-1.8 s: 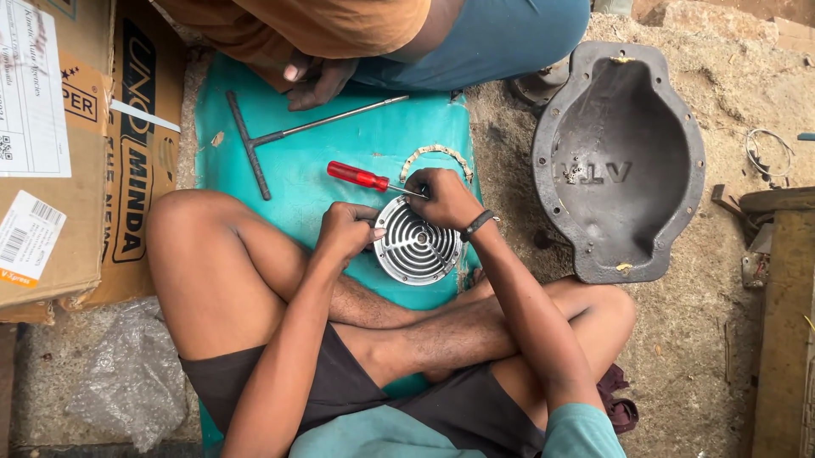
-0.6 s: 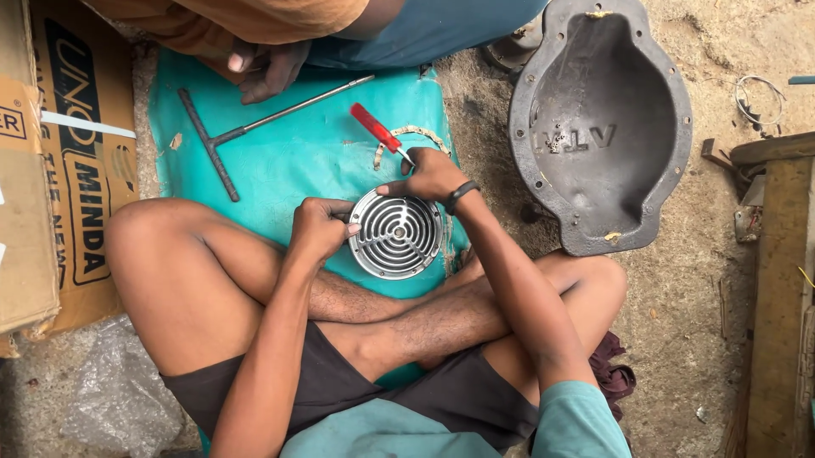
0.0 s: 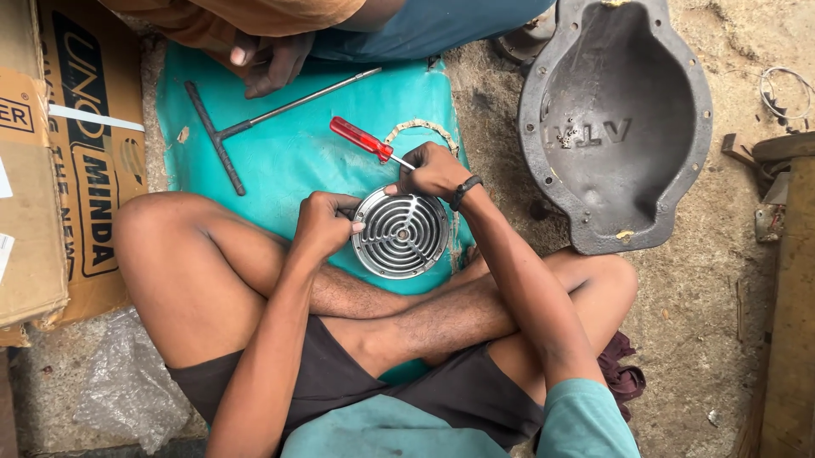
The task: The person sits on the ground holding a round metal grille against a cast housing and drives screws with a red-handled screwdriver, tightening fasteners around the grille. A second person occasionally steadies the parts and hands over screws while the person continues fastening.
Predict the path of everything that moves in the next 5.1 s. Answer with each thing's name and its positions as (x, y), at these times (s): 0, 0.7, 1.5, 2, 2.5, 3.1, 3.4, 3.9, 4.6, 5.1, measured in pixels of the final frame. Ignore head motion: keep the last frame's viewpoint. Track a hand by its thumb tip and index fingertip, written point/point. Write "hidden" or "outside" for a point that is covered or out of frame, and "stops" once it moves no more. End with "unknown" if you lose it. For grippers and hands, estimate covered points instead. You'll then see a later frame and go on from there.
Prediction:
red-handled screwdriver: (382, 151) (379, 158) (382, 163) (380, 164) (379, 162) (512, 166) (572, 319) (627, 133) (586, 139) (581, 221)
left hand: (363, 224)/(365, 201) (364, 226)/(368, 206) (372, 224)/(376, 204) (371, 204)/(373, 198) (381, 201)/(374, 200) (378, 206)/(382, 192) (386, 199)/(387, 196) (376, 198)/(387, 196) (380, 198)/(394, 193) (380, 193)/(387, 196)
right hand: (389, 191)/(410, 189) (395, 193)/(389, 186) (397, 190)/(403, 187) (394, 185)/(402, 185) (396, 191)/(397, 186) (496, 196)/(492, 204) (527, 304)/(510, 299) (619, 157)/(620, 155) (584, 152)/(594, 150) (570, 246)/(560, 232)

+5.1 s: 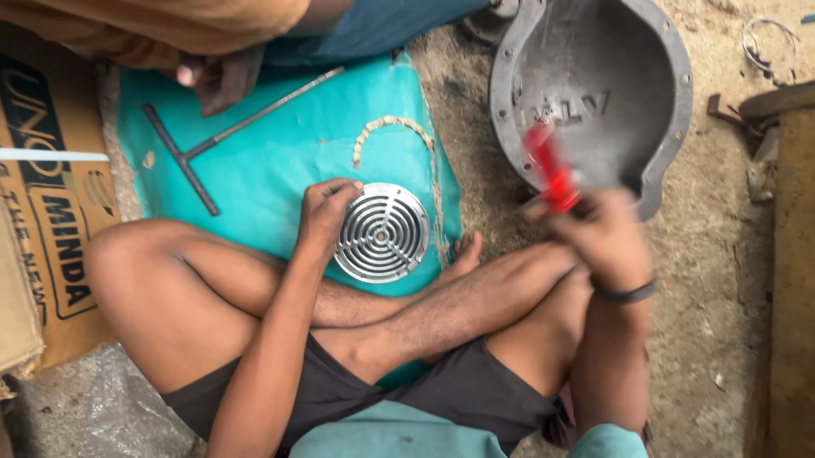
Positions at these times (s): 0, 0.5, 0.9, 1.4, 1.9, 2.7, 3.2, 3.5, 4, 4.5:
red-handled screwdriver: (560, 193) (399, 285) (394, 283) (395, 279) (431, 265) (526, 292) (525, 283) (512, 278) (488, 289) (458, 309)
left hand: (357, 187)/(365, 190) (355, 186)/(364, 192) (359, 186)/(366, 186) (355, 179)/(364, 189) (347, 178)/(358, 191) stops
right hand: (552, 220)/(541, 206) (414, 286)/(403, 276) (409, 283)/(397, 274) (407, 282)/(398, 270) (417, 270)/(429, 255) (487, 272)/(481, 263) (466, 282)/(471, 274) (461, 276)/(475, 270) (459, 273)/(460, 272) (432, 307)/(428, 297)

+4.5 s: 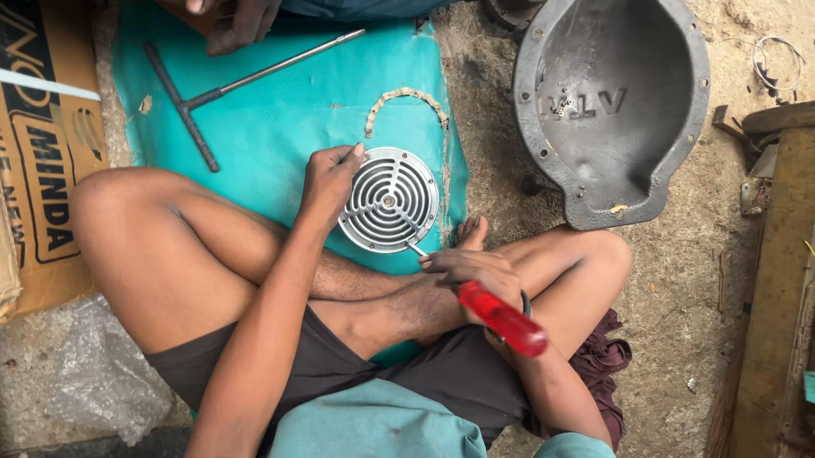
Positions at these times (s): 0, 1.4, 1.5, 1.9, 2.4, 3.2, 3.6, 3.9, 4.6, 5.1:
red-handled screwdriver: (474, 295) (431, 183) (443, 178) (598, 154) (442, 157) (444, 148) (442, 152) stops
left hand: (361, 147)/(365, 171) (368, 152)/(378, 153) (371, 154)/(379, 153) (369, 151)/(377, 153) (372, 158)/(379, 157) (349, 217)/(324, 167) (343, 217)/(335, 174) (342, 206)/(344, 180) (353, 184)/(345, 168) (357, 178)/(350, 174)
right hand: (447, 291)/(444, 280) (398, 180)/(400, 170) (410, 181)/(410, 170) (552, 162)/(552, 154) (447, 181)/(443, 180) (437, 189)/(447, 175) (437, 194)/(442, 178) stops

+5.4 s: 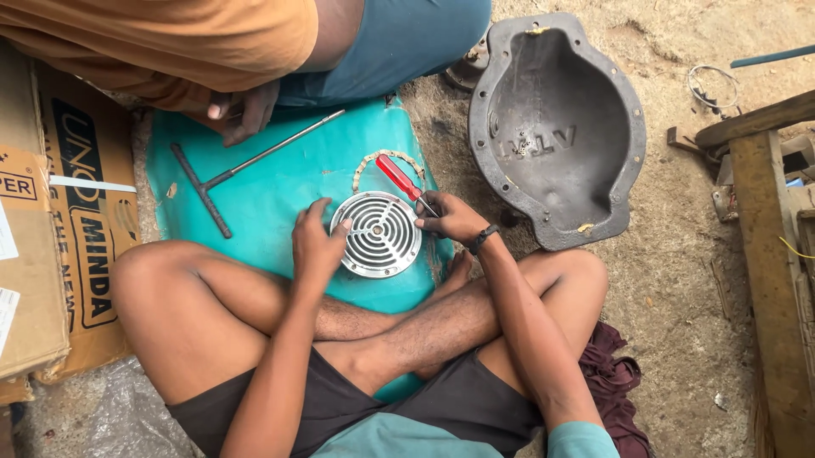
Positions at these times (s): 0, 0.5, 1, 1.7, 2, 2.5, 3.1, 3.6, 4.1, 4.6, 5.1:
red-handled screwdriver: (414, 192) (413, 193) (484, 177) (466, 208) (462, 212) (449, 219) (448, 220) (451, 223) (413, 218) (440, 204) (445, 212)
round metal grille assembly: (376, 234) (375, 232) (380, 235) (380, 240) (378, 240) (377, 240) (377, 240) (378, 244) (374, 245) (371, 252) (370, 253)
left hand: (348, 221)/(326, 198) (421, 273)/(401, 198) (422, 250)/(386, 201) (421, 245)/(391, 199) (419, 246)/(392, 199) (418, 246)/(393, 198) (418, 247)/(376, 195) (394, 233)/(352, 193) (398, 248)/(379, 196) (402, 256)/(389, 206) (408, 238)/(395, 209)
right hand: (415, 225)/(418, 216) (414, 224)/(420, 215) (456, 185)/(458, 176) (439, 211)/(445, 206) (437, 213)/(440, 210) (431, 219)/(431, 214) (431, 220)/(428, 220) (417, 217)/(410, 212) (412, 220)/(398, 214) (411, 212)/(406, 211) (411, 215)/(409, 216)

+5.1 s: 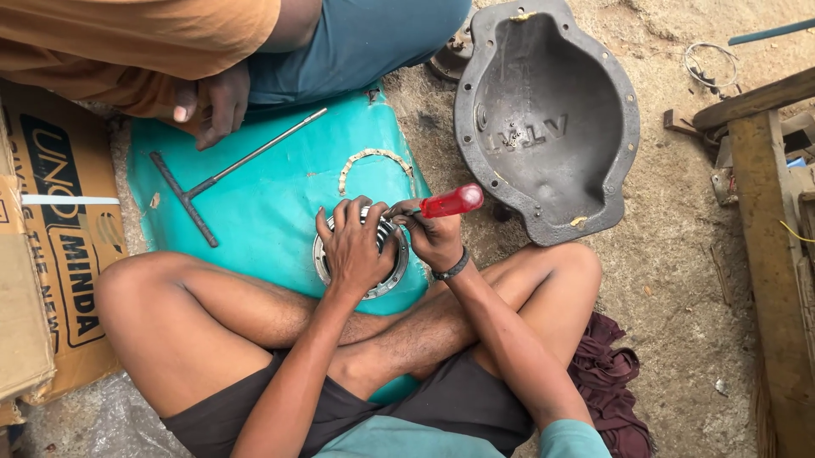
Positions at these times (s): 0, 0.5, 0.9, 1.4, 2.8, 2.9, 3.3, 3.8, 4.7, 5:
red-handled screwdriver: (433, 207) (428, 206) (433, 203) (409, 207) (400, 235) (413, 224) (399, 252) (388, 256) (351, 250) (352, 246)
left hand: (398, 235)/(383, 207) (394, 232)/(384, 210) (393, 232)/(385, 210) (393, 228)/(369, 203) (383, 235)/(376, 211) (384, 225)/(381, 211) (386, 231)/(382, 214) (391, 228)/(383, 216) (387, 221)/(377, 214) (388, 221)/(377, 211)
right hand: (398, 213)/(396, 214) (398, 214)/(396, 212) (400, 210)/(398, 214) (391, 218)/(387, 209) (387, 231)/(391, 215) (392, 225)/(398, 215) (401, 241)/(400, 221) (534, 131)/(531, 126) (516, 141)/(521, 133) (513, 142)/(514, 132)

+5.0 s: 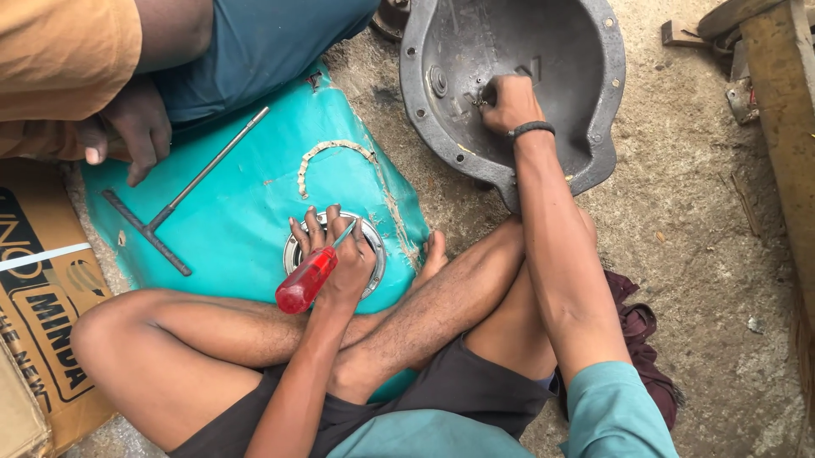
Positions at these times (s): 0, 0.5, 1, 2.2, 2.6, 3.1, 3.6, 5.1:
right hand: (486, 106)/(486, 94) (488, 94)/(489, 88) (362, 213)/(362, 208) (356, 214)/(345, 213) (365, 224)/(350, 219) stops

